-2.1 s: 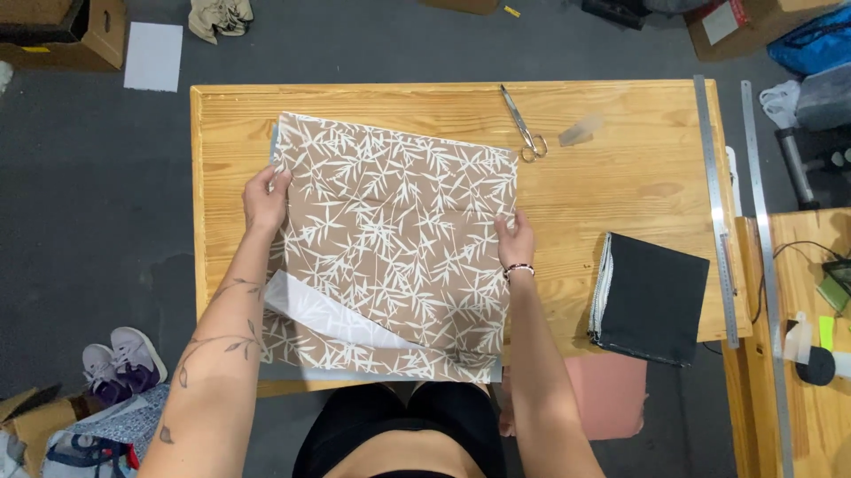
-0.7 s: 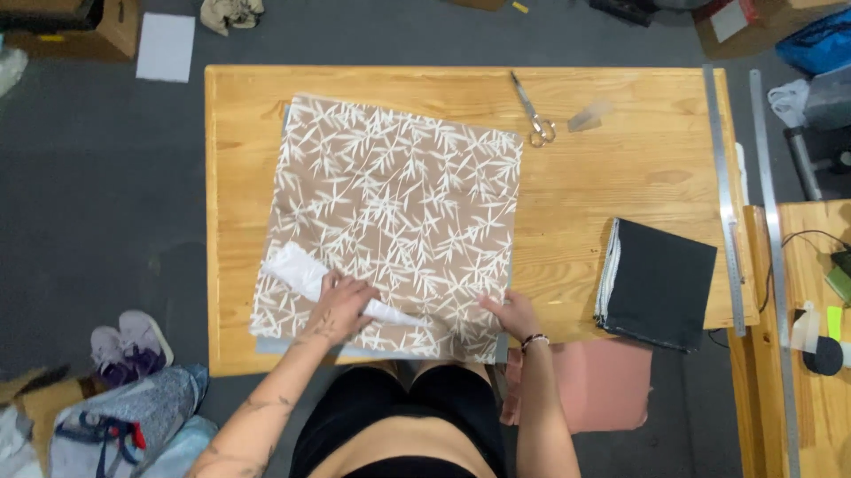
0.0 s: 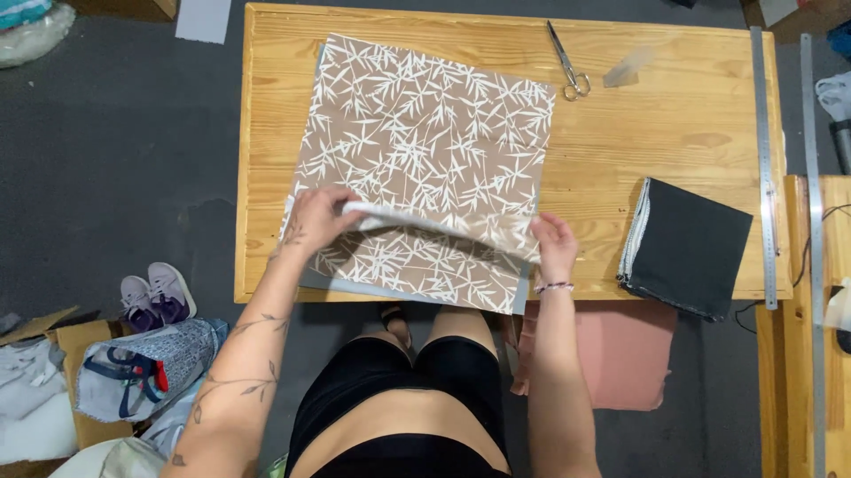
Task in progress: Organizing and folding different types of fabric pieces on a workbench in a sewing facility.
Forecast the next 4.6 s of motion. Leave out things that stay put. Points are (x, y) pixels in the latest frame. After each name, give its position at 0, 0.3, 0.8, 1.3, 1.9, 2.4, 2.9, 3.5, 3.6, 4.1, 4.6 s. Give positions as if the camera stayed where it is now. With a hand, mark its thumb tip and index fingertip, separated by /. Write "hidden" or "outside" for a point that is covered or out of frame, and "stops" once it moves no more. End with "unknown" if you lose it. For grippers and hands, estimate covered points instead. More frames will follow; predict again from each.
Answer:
brown leaf-print fabric: (425, 153) (430, 143) (419, 176) (415, 164) (417, 107) (410, 177) (447, 181) (465, 179) (438, 173) (415, 174) (418, 166)
left hand: (361, 217)/(362, 207) (364, 181)/(363, 176) (357, 275)/(357, 272) (364, 248)/(361, 245) (413, 253)/(417, 249) (247, 190)/(315, 176) (413, 196)/(422, 183) (436, 178)/(426, 177) (370, 145)/(376, 147) (312, 201)/(293, 208) (306, 190)/(302, 191)
right hand: (531, 220)/(545, 211) (546, 206)/(559, 198) (518, 263)/(528, 260) (507, 283)/(499, 265) (413, 152)/(421, 134) (521, 217)/(533, 202) (513, 219)/(520, 214) (513, 194)/(529, 183) (522, 187)/(539, 175) (508, 210)/(531, 205) (517, 199)/(533, 194)

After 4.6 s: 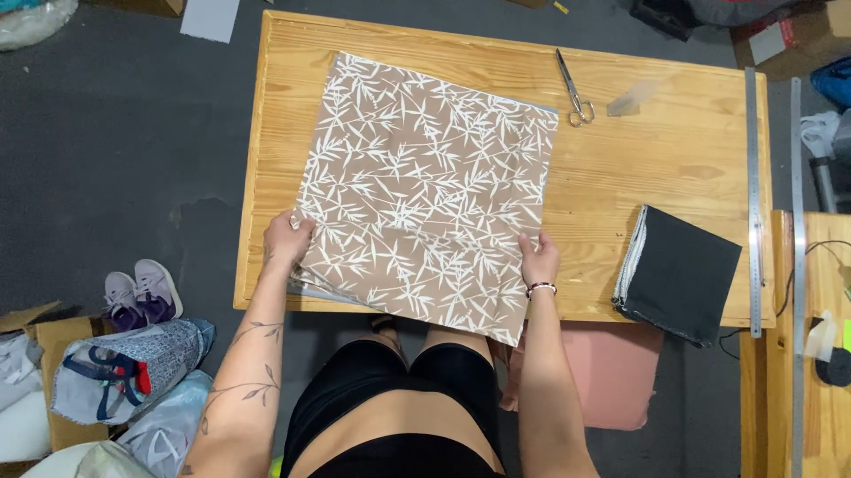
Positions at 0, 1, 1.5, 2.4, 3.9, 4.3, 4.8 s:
brown leaf-print fabric: (425, 199) (417, 216) (423, 211) (420, 209) (422, 199) (415, 227) (281, 208)
gray vinyl sheet: (319, 292) (319, 292) (319, 292) (319, 292) (339, 304) (380, 336) (398, 231)
left hand: (313, 220)/(308, 219) (317, 162)/(311, 163) (322, 160)/(312, 167) (327, 187)/(309, 186) (312, 253)/(286, 238) (320, 271)/(302, 272) (261, 227)/(278, 232)
right hand: (522, 236)/(538, 232) (531, 206)/(534, 206) (537, 162)/(543, 165) (528, 197)/(559, 181) (508, 267)/(531, 267) (485, 322)/(499, 322) (513, 242)/(500, 244)

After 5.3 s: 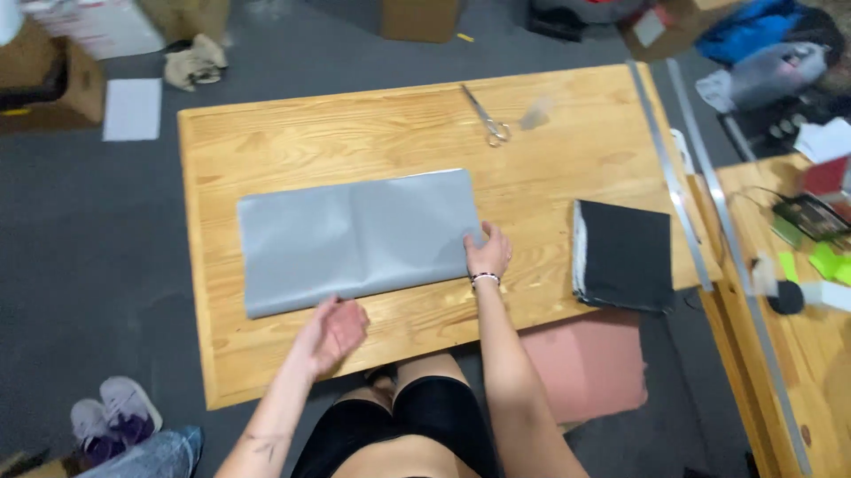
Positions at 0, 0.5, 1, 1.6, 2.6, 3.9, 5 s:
gray vinyl sheet: (359, 242) (332, 231) (266, 223) (268, 230) stops
folded black fabric: (624, 255) (624, 255) (629, 261) (442, 304) outside outside hidden
left hand: (335, 293)/(347, 297) (369, 272)/(357, 277) (305, 285)/(270, 271) (419, 357)/(401, 337) outside outside (555, 404)/(551, 384)
right hand: (463, 236)/(479, 225) (459, 300)/(463, 296) (570, 292)/(587, 274) (449, 388)/(418, 352) outside outside (608, 417)/(601, 398)

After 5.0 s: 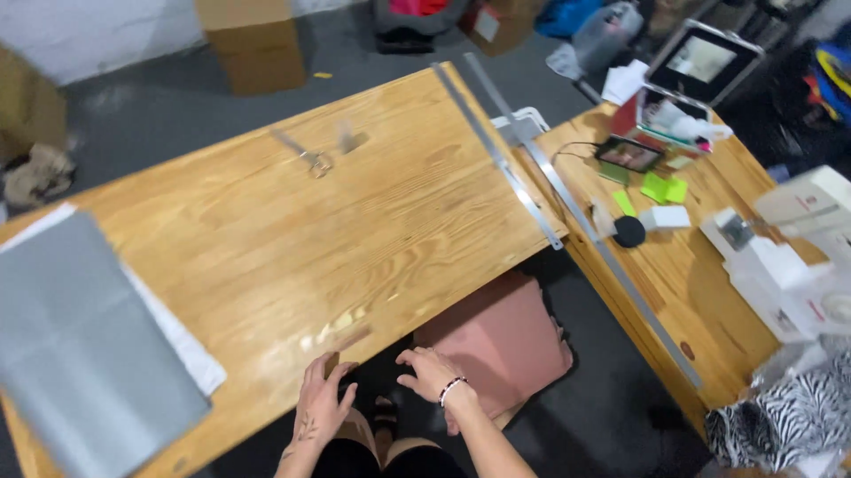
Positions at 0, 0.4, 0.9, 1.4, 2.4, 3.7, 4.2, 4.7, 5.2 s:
clear tape piece: (350, 137) (350, 137) (350, 137) (350, 137) (350, 137) (350, 137) (350, 137) (350, 137) (382, 160)
left hand: (353, 383)/(350, 365) (375, 290)/(379, 267) (403, 286)/(406, 221) (430, 303)/(437, 237) unknown
right hand: (399, 377)/(398, 361) (419, 272)/(430, 247) (430, 251)/(454, 220) (496, 259)/(492, 246) (494, 288)/(495, 271) (485, 293)/(485, 274) (474, 296)/(475, 279) (383, 214)/(383, 205) (325, 105)/(323, 87)

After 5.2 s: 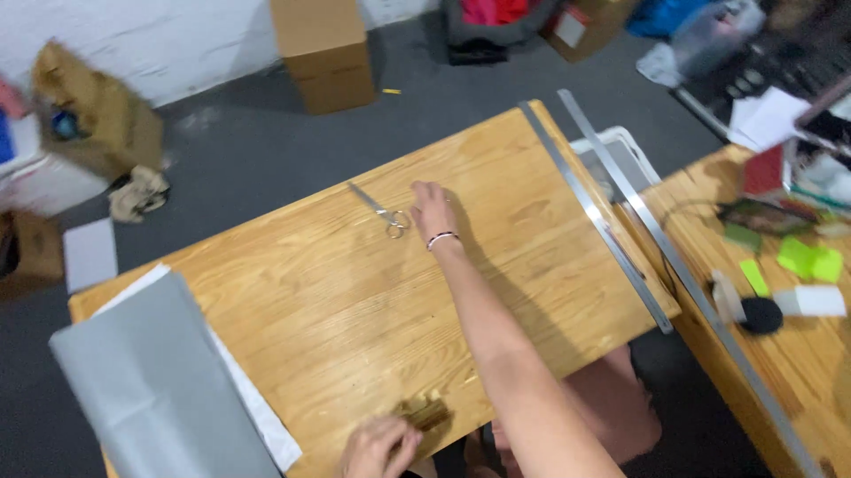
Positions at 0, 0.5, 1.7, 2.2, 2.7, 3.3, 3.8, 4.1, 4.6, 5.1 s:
clear tape piece: (467, 234) (506, 275) (761, 339) (775, 349) (816, 373) outside stops
whitish tape piece: (726, 297) (726, 297) (793, 295) (844, 347) (834, 372) outside stops
small neon green paper scrap: (754, 276) (754, 276) (754, 276) (754, 276) (754, 276) (754, 276) (749, 260) (734, 266) (699, 342) (649, 428)
left hand: (419, 430)/(410, 441) (545, 334)/(545, 287) outside outside outside (791, 396)/(788, 358) (747, 377)/(756, 348) (750, 370)/(757, 344) (763, 387)/(762, 354) outside
right hand: (417, 207)/(416, 186) (543, 289)/(553, 270) outside outside outside outside outside outside outside outside

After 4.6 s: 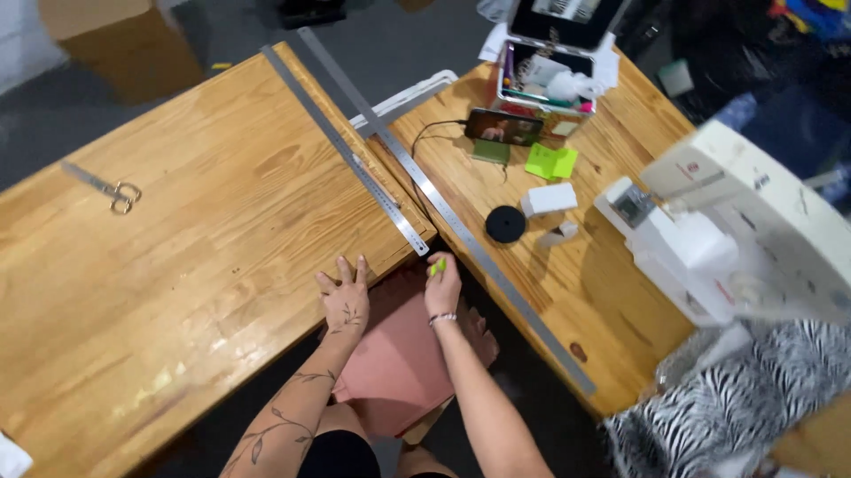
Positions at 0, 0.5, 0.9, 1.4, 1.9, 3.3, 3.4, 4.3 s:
small neon green paper scrap: (437, 267) (368, 397) hidden hidden hidden hidden hidden hidden
left hand: (364, 293)/(361, 261) (369, 402)/(371, 386) outside unknown
right hand: (441, 270)/(429, 259) (372, 401)/(373, 380) outside unknown

